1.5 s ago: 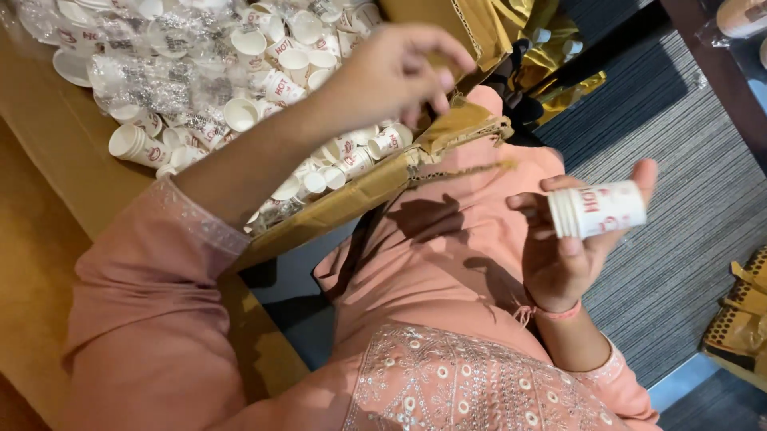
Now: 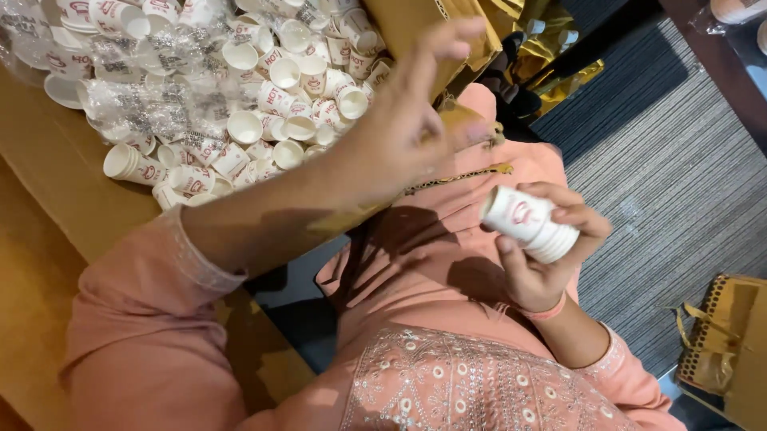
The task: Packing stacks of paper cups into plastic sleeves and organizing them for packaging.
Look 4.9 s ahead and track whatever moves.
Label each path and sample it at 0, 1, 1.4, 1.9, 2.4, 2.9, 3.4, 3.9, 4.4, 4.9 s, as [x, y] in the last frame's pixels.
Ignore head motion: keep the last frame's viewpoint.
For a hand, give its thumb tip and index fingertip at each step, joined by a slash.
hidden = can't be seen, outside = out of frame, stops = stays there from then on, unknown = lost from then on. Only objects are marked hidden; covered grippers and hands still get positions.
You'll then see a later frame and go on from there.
tall stack of white paper cups: [530, 224] [541, 236] [498, 250] [509, 253] [510, 253] [487, 261] [485, 256] [491, 249] [519, 231] [518, 237]
short stack of white paper cups: hidden [469, 216] [460, 240] [464, 236] [456, 233] [452, 246] hidden hidden hidden hidden
white paper cup with red print: hidden hidden hidden hidden hidden hidden hidden hidden [373, 65] [464, 225]
left hand: [486, 127]/[478, 20] [494, 273]/[506, 181] [480, 281]/[485, 215] [488, 280]/[496, 215] [482, 282]/[486, 227] [473, 285]/[503, 187] [492, 297]/[525, 154] [331, 112]/[321, 87] [378, 67]/[383, 14] [489, 271]/[529, 183]
right hand: [503, 235]/[558, 214] [501, 250]/[569, 234] [471, 273]/[495, 240] [478, 273]/[511, 238] [486, 272]/[520, 238] [464, 282]/[476, 245] [464, 286]/[479, 245] [470, 266]/[500, 240] [492, 245]/[537, 221] [488, 261]/[527, 229]

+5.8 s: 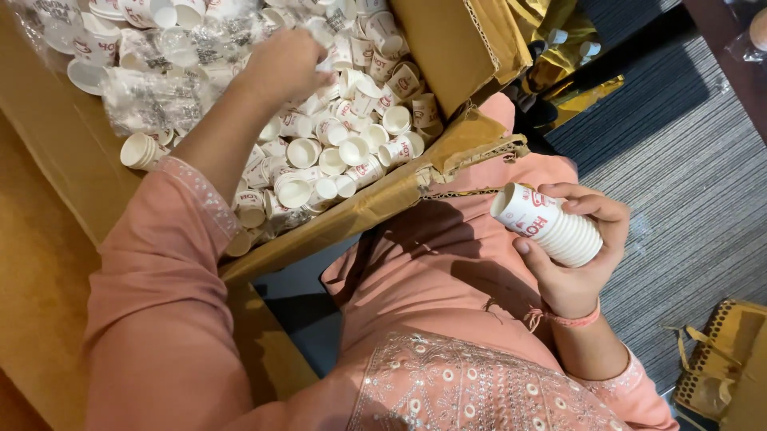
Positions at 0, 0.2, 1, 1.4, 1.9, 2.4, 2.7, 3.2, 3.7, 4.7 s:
tall stack of white paper cups: [546, 225] [547, 223] [526, 225] [534, 223] [560, 213] [485, 232] [587, 195] [567, 201] [510, 214] [544, 189]
white paper cup with red print: hidden [389, 67] [491, 209] [508, 208] [531, 193] hidden hidden hidden hidden hidden
white paper cup with red print: hidden hidden hidden hidden [438, 145] [454, 224] [563, 174] [537, 182] hidden hidden
white paper cup with red print: hidden hidden hidden hidden hidden hidden hidden [387, 59] [461, 210] [522, 178]
left hand: [333, 81]/[320, 62] [414, 65]/[387, 57] [452, 193]/[474, 80] [318, 116]/[314, 89] [467, 180]/[482, 58] [472, 298]/[517, 105] [368, 89]/[364, 47] [399, 78]/[396, 34] [473, 248]/[536, 141] [361, 106]/[356, 72]
right hand: [515, 239]/[570, 214] [518, 238]/[573, 212] [494, 244]/[541, 214] [507, 242]/[557, 217] [530, 232]/[598, 207] [457, 258]/[479, 225] [568, 220]/[630, 192] [544, 223]/[607, 195] [485, 234]/[523, 193] [547, 220]/[580, 177]

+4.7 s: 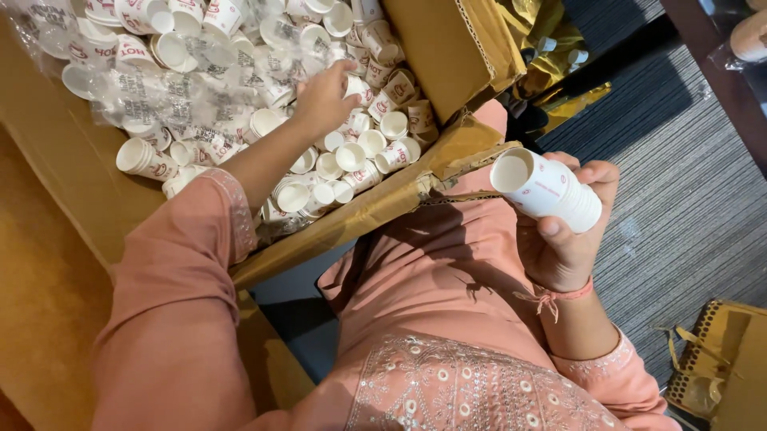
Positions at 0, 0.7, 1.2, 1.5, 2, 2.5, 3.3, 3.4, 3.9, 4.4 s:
tall stack of white paper cups: [546, 192] [545, 193] [534, 196] [555, 199] [523, 215] [546, 231] [548, 231] [549, 233] [552, 230] [555, 229]
white paper cup with red print: [525, 180] [522, 180] [504, 178] [519, 178] hidden hidden hidden hidden hidden hidden
short stack of white paper cups: [355, 91] [395, 38] [458, 130] [474, 171] [477, 201] hidden hidden hidden hidden hidden
left hand: [360, 100]/[355, 65] [369, 21]/[391, 1] [469, 161]/[482, 89] [488, 213]/[527, 114] [493, 246]/[543, 172] [509, 255]/[549, 218] [509, 256]/[555, 207] [505, 259]/[551, 210] [501, 244]/[547, 200] [499, 245]/[540, 203]
right hand: [549, 223]/[583, 180] [547, 224]/[580, 182] [516, 223]/[568, 187] [531, 212]/[600, 193] [498, 239]/[539, 210] [504, 254]/[710, 240] [498, 256]/[702, 239] [497, 245]/[688, 241] [504, 243]/[671, 233] [506, 233]/[679, 232]

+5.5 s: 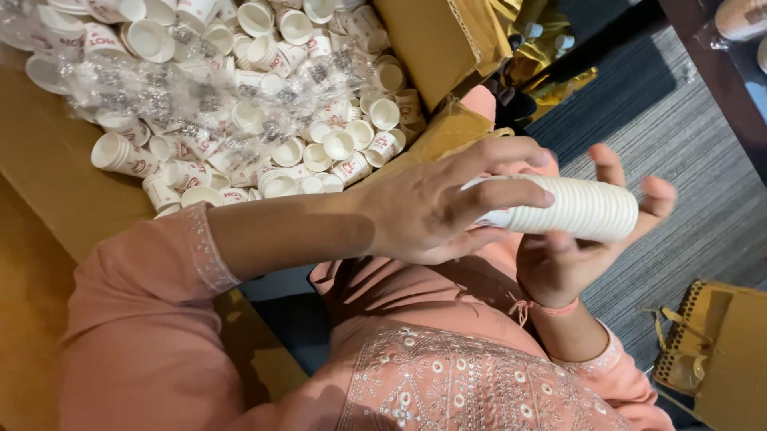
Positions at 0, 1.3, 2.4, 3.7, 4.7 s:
tall stack of white paper cups: [554, 207] [561, 187] [576, 151] [554, 117] [686, 230]
white paper cup with red print: hidden [362, 36] [473, 127] [472, 119] [562, 189]
white paper cups with red print: hidden hidden hidden outside [518, 177]
left hand: [501, 231]/[534, 194] [364, 31]/[365, 20] [478, 90]/[501, 97] outside [530, 172]/[543, 152]
right hand: [530, 232]/[622, 187] [537, 197]/[633, 131] [499, 155]/[690, 200] [484, 139]/[649, 153] [545, 220]/[579, 146]

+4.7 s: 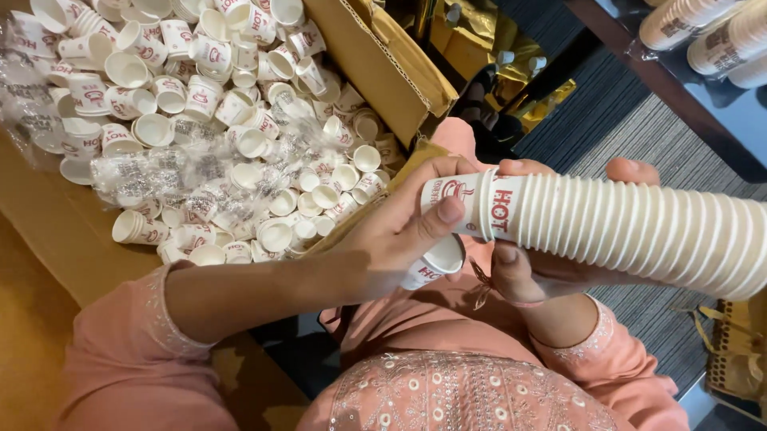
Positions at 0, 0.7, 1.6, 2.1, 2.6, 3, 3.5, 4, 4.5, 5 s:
tall stack of white paper cups: [623, 230] [527, 185] [465, 223] [475, 220] [472, 229] [499, 241] [466, 201] [428, 206] [418, 212] [445, 232]
white paper cups with red print: [455, 206] [442, 216] [418, 233] [425, 237] [422, 238] [410, 230] [403, 208] hidden hidden hidden
white paper cup with red print: hidden hidden hidden hidden hidden [380, 226] [380, 216] [382, 211] [340, 244] [363, 272]
left hand: [455, 202]/[479, 179] [446, 233]/[457, 204] [378, 143]/[377, 105] unknown
right hand: [497, 239]/[517, 167] [480, 232]/[635, 181] [436, 238]/[556, 218] [452, 242]/[544, 206] [445, 239]/[561, 210] [430, 233]/[611, 235] [432, 214]/[607, 204] [405, 211]/[557, 170] [400, 222]/[509, 176] [418, 217]/[438, 181]

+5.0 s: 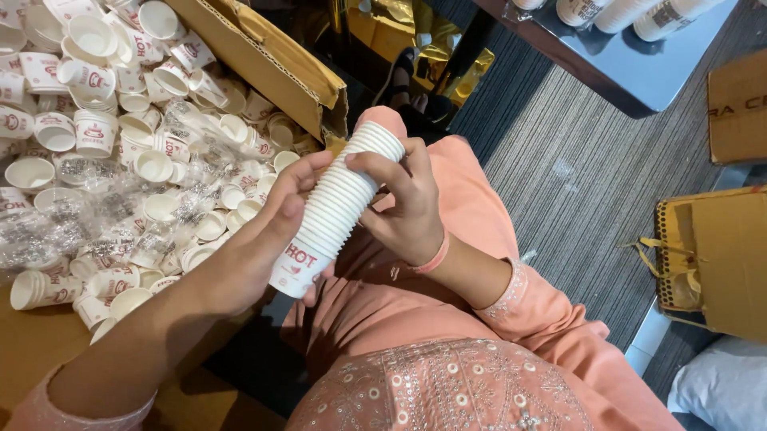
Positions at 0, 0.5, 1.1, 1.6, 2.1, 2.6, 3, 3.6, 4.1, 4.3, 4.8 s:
tall stack of white paper cups: [336, 208] [630, 89] hidden hidden [481, 197] stops
large cardboard box of paper cups: [132, 192] [132, 192] [132, 192] [132, 192] [132, 192] [132, 192] [131, 228] [172, 199] [165, 207] [174, 221] [218, 219]
short stack of paper cups marked HOT: hidden hidden hidden hidden [102, 172] [121, 201] [33, 235] outside outside outside [4, 399]
left hand: [291, 193]/[326, 159] [229, 170]/[302, 133] [143, 155]/[147, 119] [141, 192]/[129, 166] [134, 202]/[86, 164] [134, 223]/[92, 157] [26, 261]/outside outside outside outside [21, 380]/outside
right hand: [349, 201]/[354, 160] [554, 114]/[585, 90] [624, 87]/[615, 111] [438, 184]/[445, 159] [368, 117]/[368, 97] [222, 292]/[204, 252] [252, 302]/[228, 279] [233, 57]/outside [272, 84]/[272, 54] [308, 95]/[313, 77] [362, 101]/[362, 86]

